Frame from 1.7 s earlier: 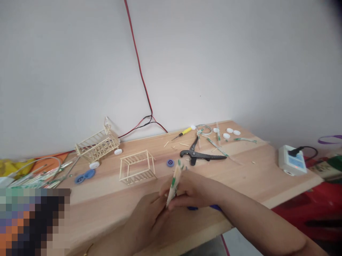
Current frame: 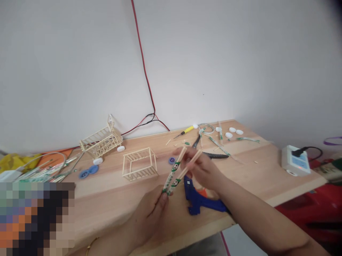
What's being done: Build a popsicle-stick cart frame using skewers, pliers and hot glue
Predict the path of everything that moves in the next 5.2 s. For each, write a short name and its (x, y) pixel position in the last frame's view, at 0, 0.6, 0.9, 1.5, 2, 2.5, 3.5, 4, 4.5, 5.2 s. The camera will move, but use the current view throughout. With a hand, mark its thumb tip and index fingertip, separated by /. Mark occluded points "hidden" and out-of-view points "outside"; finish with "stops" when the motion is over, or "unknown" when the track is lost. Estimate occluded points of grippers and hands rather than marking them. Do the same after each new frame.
bunch of bamboo chopsticks: (181, 168) (185, 168) (195, 163) (213, 182) (219, 127) hidden hidden hidden (239, 132) (120, 177)
green-printed plastic chopstick wrappers: (174, 176) (173, 182) (178, 181) (178, 180) (213, 128) (223, 133) stops
left hand: (168, 193)/(170, 203) (169, 193)/(175, 193) (168, 194)/(168, 204) (167, 195)/(168, 206) (169, 202)/(174, 196) (171, 205)/(175, 200) (174, 209)/(170, 214) (174, 210)/(172, 214) (164, 204)/(161, 214) (122, 199)/(129, 205)
right hand: (184, 165)/(174, 160) (177, 190)/(166, 177) (206, 137)/(198, 151) (184, 192)/(176, 194) (226, 130)/(224, 125) (197, 141)/(196, 137) (172, 160)/(170, 155) (234, 132)/(235, 129) (241, 89)/(224, 108) (171, 201)/(167, 172)

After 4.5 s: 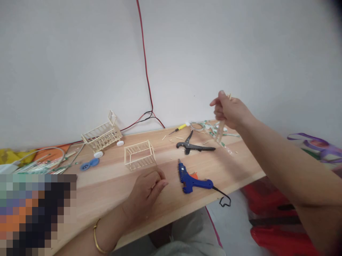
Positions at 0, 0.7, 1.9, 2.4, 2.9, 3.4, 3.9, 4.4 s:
bunch of bamboo chopsticks: (222, 124) (128, 159) (102, 167) (108, 165) (114, 165) (119, 164) (122, 151) (121, 152)
blue hot glue gun: (192, 182) (192, 182) (199, 162) stops
left hand: (164, 181)/(162, 189) (131, 175)/(136, 181) (115, 169)/(111, 168) (124, 170)/(116, 170) unknown
right hand: (222, 91)/(210, 106) (171, 172)/(167, 153) (209, 160)/(199, 157) (165, 166)/(162, 159) (160, 165)/(157, 156) (164, 160)/(160, 154) stops

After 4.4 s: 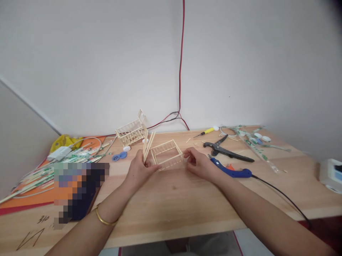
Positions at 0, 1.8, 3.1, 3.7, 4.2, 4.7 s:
bunch of bamboo chopsticks: (148, 149) hidden (209, 184) (205, 168) (196, 159) (200, 163)
right hand: (190, 165)/(185, 156) (195, 153)/(193, 148) (195, 184)/(194, 189) (196, 167)/(198, 171) (205, 158)/(199, 158) (198, 165)/(194, 164)

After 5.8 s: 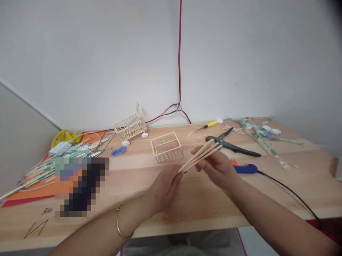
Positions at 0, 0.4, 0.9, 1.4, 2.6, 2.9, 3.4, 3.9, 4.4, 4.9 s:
bunch of bamboo chopsticks: (199, 156) (207, 157) (199, 157) (198, 145) (193, 146) stops
single bamboo chopstick: hidden hidden hidden (186, 147) (196, 155) (199, 149) (185, 170) (191, 176) (190, 179) (190, 179)
single bamboo chopstick: hidden hidden hidden (180, 146) (196, 155) (197, 150) (176, 136) (158, 127) (177, 144) (172, 157)
left hand: (182, 175)/(188, 175) (181, 173)/(186, 176) (181, 176)/(179, 181) (179, 168)/(178, 179) (180, 173)/(184, 174) (177, 171)/(180, 175) (153, 149)/(156, 150) (147, 146)/(148, 151) (149, 148)/(154, 150) (155, 153)/(159, 154)
right hand: (198, 161)/(194, 160) (193, 161)/(191, 165) (196, 158)/(192, 158) (190, 156)/(190, 159) (187, 167)/(185, 169) (188, 160)/(187, 157) (182, 167)/(186, 172) (186, 172)/(198, 182) (197, 149)/(204, 154) (188, 165)/(186, 166)

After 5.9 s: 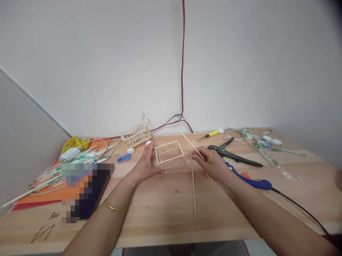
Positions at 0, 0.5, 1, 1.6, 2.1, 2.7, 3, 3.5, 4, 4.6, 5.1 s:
single bamboo chopstick: (194, 148) (187, 150) (186, 150) (186, 150) (187, 148) (187, 149) (183, 164) (184, 167) stops
left hand: (164, 171)/(154, 140) (164, 171)/(153, 140) (163, 171)/(154, 141) (164, 169)/(155, 141) (166, 170)/(155, 140) (163, 170)/(159, 148) (162, 170)/(162, 161) (163, 167)/(164, 168) stops
right hand: (195, 155)/(194, 158) (186, 162)/(186, 159) (186, 161)/(186, 159) (187, 161)/(187, 160) (189, 158)/(188, 157) (192, 154)/(188, 150) (192, 167)/(189, 167) (191, 170)/(187, 171) (190, 171)/(187, 172) stops

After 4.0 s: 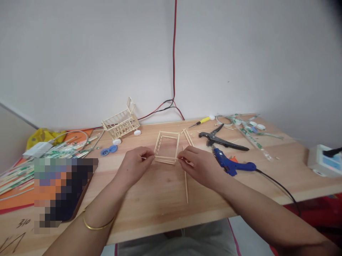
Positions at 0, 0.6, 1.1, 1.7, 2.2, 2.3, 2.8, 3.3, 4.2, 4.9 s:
left hand: (153, 156)/(155, 159) (152, 157)/(154, 159) (153, 156)/(154, 159) (153, 156)/(154, 159) (149, 148)/(151, 149) (152, 152)/(154, 150) (145, 150)/(147, 139) (151, 160)/(153, 159) stops

